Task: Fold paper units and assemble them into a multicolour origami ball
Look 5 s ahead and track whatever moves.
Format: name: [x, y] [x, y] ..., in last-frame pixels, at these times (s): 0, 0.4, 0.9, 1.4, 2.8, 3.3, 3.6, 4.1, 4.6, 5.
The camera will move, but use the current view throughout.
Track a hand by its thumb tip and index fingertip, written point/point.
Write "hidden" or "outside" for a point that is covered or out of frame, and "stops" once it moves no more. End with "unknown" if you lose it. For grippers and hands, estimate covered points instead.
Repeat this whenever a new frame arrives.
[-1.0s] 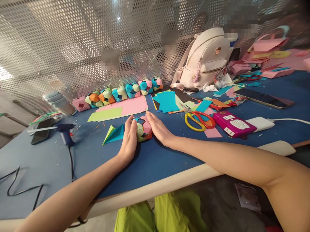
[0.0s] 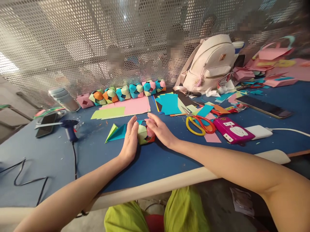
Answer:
left hand: [136, 123]/[136, 116] [141, 123]/[141, 118] [149, 140]/[143, 114] [148, 144]/[145, 117] [136, 124]/[137, 118] [132, 119]/[132, 110] [135, 123]/[139, 119] [140, 126]/[143, 120] [143, 126]/[139, 120] [144, 125]/[141, 119]
right hand: [147, 119]/[146, 112] [146, 120]/[143, 117] [158, 145]/[142, 116] [154, 143]/[141, 119] [150, 116]/[149, 113] [159, 106]/[154, 102] [153, 113]/[147, 116] [150, 120]/[144, 120] [151, 117]/[146, 117] [149, 118]/[144, 120]

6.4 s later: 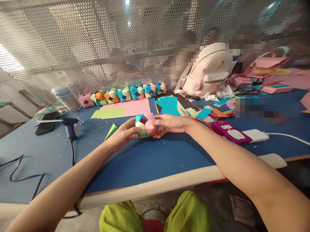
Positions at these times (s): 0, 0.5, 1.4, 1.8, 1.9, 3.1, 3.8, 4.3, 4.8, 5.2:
multicolour origami ball: [145, 125] [146, 124] [146, 124] [153, 106] [152, 105] [131, 99] [132, 98] [132, 96] [145, 77] [147, 78]
left hand: [142, 127]/[144, 119] [143, 128]/[142, 119] [141, 127]/[141, 117] [145, 139]/[148, 130] [146, 141]/[152, 134] [149, 145]/[156, 142] stops
right hand: [149, 123]/[148, 125] [150, 129]/[145, 116] [149, 131]/[146, 114] [154, 108]/[158, 100] [153, 106]/[157, 99] [131, 107]/[136, 92] [128, 100]/[136, 91] [130, 101]/[136, 90] [144, 81]/[150, 71] [147, 76]/[149, 73]

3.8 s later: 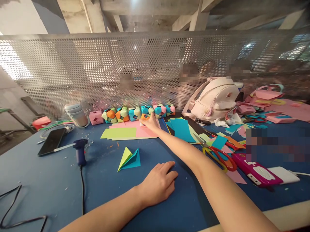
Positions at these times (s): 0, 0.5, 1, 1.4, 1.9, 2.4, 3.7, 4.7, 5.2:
multicolour origami ball: [146, 120] [147, 118] [160, 101] [160, 101] [158, 102] [159, 101] stops
left hand: [173, 181]/[177, 176] [172, 181]/[177, 176] [173, 181]/[177, 176] [173, 180]/[177, 175] [173, 180]/[177, 174] [172, 179]/[177, 174] [175, 167]/[168, 170] [177, 178]/[175, 182] [171, 168]/[171, 171]
right hand: [141, 121]/[149, 112] [143, 121]/[150, 111] [157, 103]/[162, 94] [159, 98]/[161, 95] [156, 105]/[161, 94] [160, 98]/[167, 92] [175, 166]/[171, 164] [177, 172]/[179, 177] [196, 133]/[201, 146]

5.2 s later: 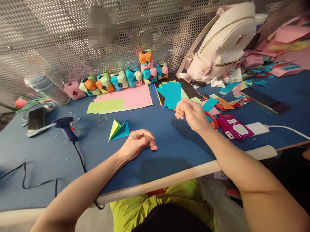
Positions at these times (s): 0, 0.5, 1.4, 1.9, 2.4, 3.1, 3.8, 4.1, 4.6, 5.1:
folded blue paper: [122, 131] [122, 131] [155, 118] [159, 113] [154, 118] [155, 127] [154, 133] stops
folded lime-green paper: [115, 128] [115, 128] [151, 128] [140, 121] [130, 115] stops
left hand: [153, 137]/[152, 139] [121, 107]/[126, 119] [152, 119]/[149, 120] unknown
right hand: [179, 100]/[184, 113] [183, 109]/[180, 112] [159, 120]/[158, 111] [164, 112]/[163, 105] [161, 118]/[159, 110] [159, 125]/[155, 118] [159, 129]/[155, 130] [157, 128]/[154, 131] [157, 129]/[153, 131] [161, 132]/[155, 136]

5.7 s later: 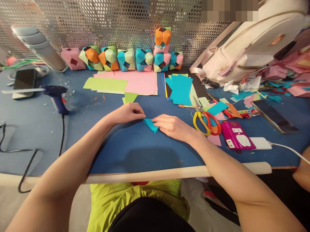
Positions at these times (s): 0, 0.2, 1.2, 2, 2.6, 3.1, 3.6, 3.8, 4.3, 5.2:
left hand: [145, 117]/[144, 119] [145, 118]/[144, 120] [144, 119]/[144, 120] [144, 118]/[143, 120] [141, 114]/[144, 118] [145, 116]/[144, 120] [144, 116]/[144, 119] [142, 116]/[143, 117] [152, 125]/[151, 130] [154, 129]/[153, 129]
right hand: [160, 125]/[153, 128] [161, 125]/[153, 128] [160, 125]/[156, 129] [162, 127]/[157, 129] [162, 128]/[156, 129] [163, 126]/[156, 129] [162, 129]/[156, 129] [160, 131]/[157, 130] stops

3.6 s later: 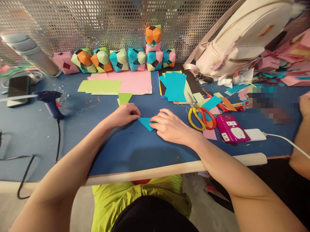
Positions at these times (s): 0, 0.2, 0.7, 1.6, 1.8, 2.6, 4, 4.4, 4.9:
left hand: [139, 116]/[140, 118] [138, 115]/[139, 117] [147, 124]/[147, 129] [149, 128]/[149, 128] [149, 128]/[149, 128] [150, 128]/[149, 133] [148, 129]/[143, 128] [149, 129]/[142, 127] [136, 119]/[139, 110]
right hand: [158, 127]/[152, 128] [155, 129]/[153, 129] [156, 129]/[153, 128] [156, 131]/[152, 128] [156, 131]/[152, 128] [153, 130]/[149, 127] [161, 122]/[155, 117] [156, 130]/[155, 117] [155, 123]/[151, 118]

